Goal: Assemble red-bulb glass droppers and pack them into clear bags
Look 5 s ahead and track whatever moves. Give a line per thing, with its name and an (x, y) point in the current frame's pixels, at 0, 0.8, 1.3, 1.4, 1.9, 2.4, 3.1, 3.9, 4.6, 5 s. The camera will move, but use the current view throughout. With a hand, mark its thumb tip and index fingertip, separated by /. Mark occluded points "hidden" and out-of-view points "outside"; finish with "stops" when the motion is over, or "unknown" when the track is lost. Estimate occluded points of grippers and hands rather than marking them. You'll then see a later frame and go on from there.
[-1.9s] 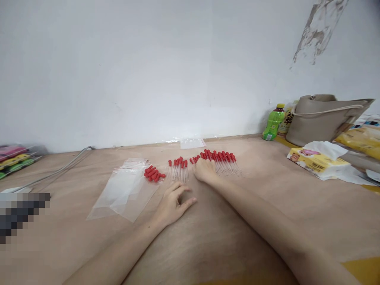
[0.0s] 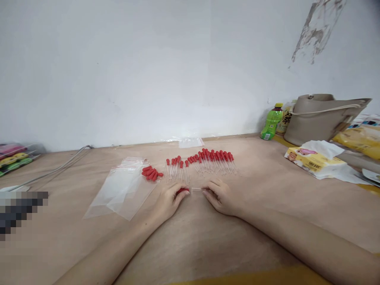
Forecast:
red rubber bulb: (184, 191) (185, 194) (185, 194) (185, 194) (186, 197) (190, 193) (199, 159) hidden hidden hidden
red rubber bulb: hidden hidden hidden hidden hidden hidden hidden hidden (149, 173) (181, 188)
left hand: (188, 191)/(190, 192) (190, 196)/(191, 200) (189, 196)/(191, 195) (189, 197)/(192, 196) (191, 200)/(194, 200) (189, 196)/(189, 187) (188, 196)/(189, 197) (184, 191)/(186, 183) (151, 175)/(150, 174) (177, 189)/(180, 188)
right hand: (206, 192)/(202, 192) (206, 193)/(198, 195) (204, 193)/(202, 195) (204, 194)/(203, 196) (201, 196)/(199, 198) (207, 191)/(205, 195) (196, 160)/(201, 163) (196, 166)/(198, 167) (212, 183)/(208, 178) (212, 183)/(207, 182)

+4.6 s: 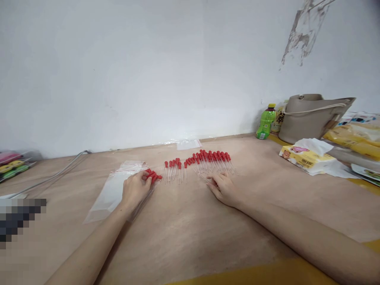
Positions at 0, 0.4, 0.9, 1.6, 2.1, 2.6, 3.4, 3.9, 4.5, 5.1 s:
red rubber bulb: (148, 176) (180, 189) (183, 189) (186, 197) (185, 194) (185, 198) (194, 160) hidden hidden hidden
clear glass dropper tube: (205, 178) (203, 180) (196, 187) (196, 197) (197, 193) (196, 196) (199, 163) hidden hidden hidden
red rubber bulb: hidden hidden hidden hidden hidden hidden hidden hidden (155, 180) (164, 179)
left hand: (150, 177)/(149, 176) (177, 191)/(180, 189) (185, 190)/(188, 191) (188, 199)/(191, 200) (189, 197)/(191, 194) (191, 201)/(192, 200) (188, 197)/(189, 197) (187, 197)/(190, 197) (161, 179)/(161, 178) (164, 183)/(163, 183)
right hand: (210, 184)/(206, 179) (210, 183)/(206, 183) (202, 191)/(199, 191) (201, 197)/(197, 199) (205, 195)/(202, 193) (200, 196)/(199, 198) (198, 163)/(202, 169) (185, 168)/(188, 169) (190, 168)/(193, 169) (212, 182)/(206, 179)

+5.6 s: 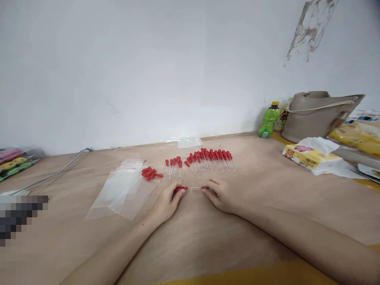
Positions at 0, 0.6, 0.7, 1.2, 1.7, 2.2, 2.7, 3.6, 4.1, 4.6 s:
red rubber bulb: (182, 188) (186, 195) (186, 195) (185, 195) (185, 196) (192, 179) (196, 155) hidden hidden hidden
clear glass dropper tube: (197, 188) (197, 193) (197, 194) (197, 192) (196, 195) (203, 181) hidden hidden hidden hidden
red rubber bulb: hidden hidden hidden hidden hidden hidden hidden (159, 175) (174, 179) (182, 187)
clear glass dropper tube: hidden hidden hidden hidden hidden hidden hidden hidden (200, 176) (195, 185)
left hand: (184, 189)/(186, 191) (189, 196)/(190, 199) (189, 197)/(191, 200) (188, 197)/(190, 197) (190, 200)/(190, 198) (188, 196)/(187, 187) (188, 198)/(189, 193) (158, 175)/(161, 174) (172, 180)/(173, 174) (186, 189)/(181, 187)
right hand: (205, 191)/(201, 190) (203, 194)/(198, 194) (203, 193)/(198, 193) (205, 192)/(202, 194) (201, 194)/(201, 199) (205, 181)/(206, 185) (195, 159)/(197, 162) (186, 171)/(189, 173) (207, 181)/(200, 177) (204, 188)/(199, 187)

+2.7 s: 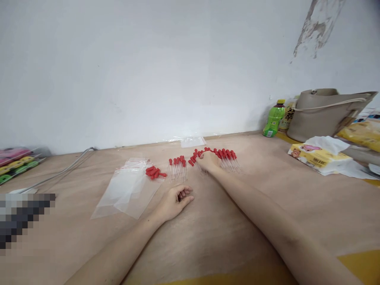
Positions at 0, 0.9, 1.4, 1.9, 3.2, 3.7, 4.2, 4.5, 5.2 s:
red rubber bulb: hidden (163, 174) (178, 178) (187, 186) (189, 192) (189, 193) (208, 153) (204, 152) hidden
clear glass dropper tube: hidden hidden (205, 175) (200, 185) (200, 192) (200, 191) hidden hidden hidden
left hand: (192, 197)/(193, 192) (162, 174)/(165, 173) (176, 179)/(177, 173) (190, 188)/(186, 186) (192, 195)/(195, 195) (193, 196)/(195, 192) (191, 195)/(193, 191) stops
right hand: (199, 158)/(201, 161) (190, 171)/(193, 172) (211, 181)/(204, 176) (209, 187)/(204, 186) (205, 190)/(205, 193) (203, 192)/(205, 196) (206, 156)/(209, 163) (200, 156)/(203, 158) (187, 160)/(192, 161)

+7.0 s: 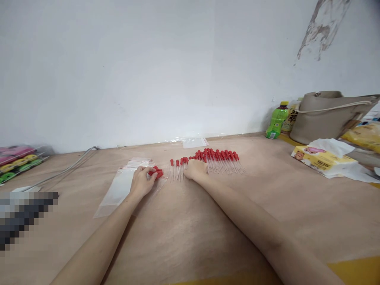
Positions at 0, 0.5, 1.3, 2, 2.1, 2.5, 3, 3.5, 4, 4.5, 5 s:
red rubber bulb: (151, 172) (155, 171) (190, 188) (192, 193) (192, 192) (192, 193) (192, 194) (209, 157) (206, 156) hidden hidden
clear glass dropper tube: hidden (200, 162) (201, 188) (202, 192) (202, 192) (202, 192) (203, 193) (214, 162) hidden hidden hidden
left hand: (155, 173)/(155, 172) (161, 172)/(162, 167) (192, 190)/(194, 189) (194, 195)/(196, 196) (194, 194)/(195, 195) (195, 196)/(197, 196) (196, 197)/(198, 197) (197, 184)/(195, 176) (199, 175)/(196, 168) (190, 172)/(190, 164) (169, 181)/(168, 176)
right hand: (187, 170)/(188, 169) (200, 165)/(199, 167) (210, 190)/(202, 189) (210, 192)/(206, 195) (209, 192)/(206, 195) (211, 193)/(207, 194) (207, 193)/(207, 197) (213, 161)/(214, 166) (204, 158)/(207, 162) (203, 161)/(205, 163) (184, 170)/(185, 170)

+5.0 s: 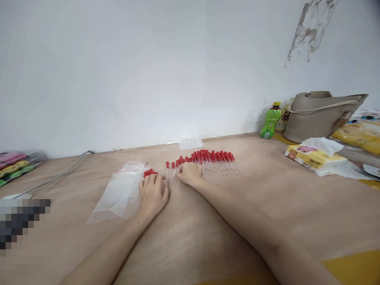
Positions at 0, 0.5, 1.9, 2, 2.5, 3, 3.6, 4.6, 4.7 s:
red rubber bulb: hidden (146, 175) (185, 190) (185, 192) (187, 194) (186, 198) (190, 195) hidden hidden
left hand: (164, 183)/(164, 179) (150, 176)/(149, 173) (187, 192)/(188, 193) (188, 194)/(189, 195) (190, 197)/(192, 196) (192, 200)/(194, 199) (188, 194)/(187, 189) (181, 164)/(177, 166) (185, 162)/(181, 165)
right hand: (180, 172)/(181, 172) (181, 169)/(185, 171) (205, 194)/(199, 193) (205, 195)/(199, 194) (205, 192)/(200, 192) (205, 195)/(203, 198) (205, 193)/(206, 198) (202, 169)/(205, 174) (206, 174)/(210, 178)

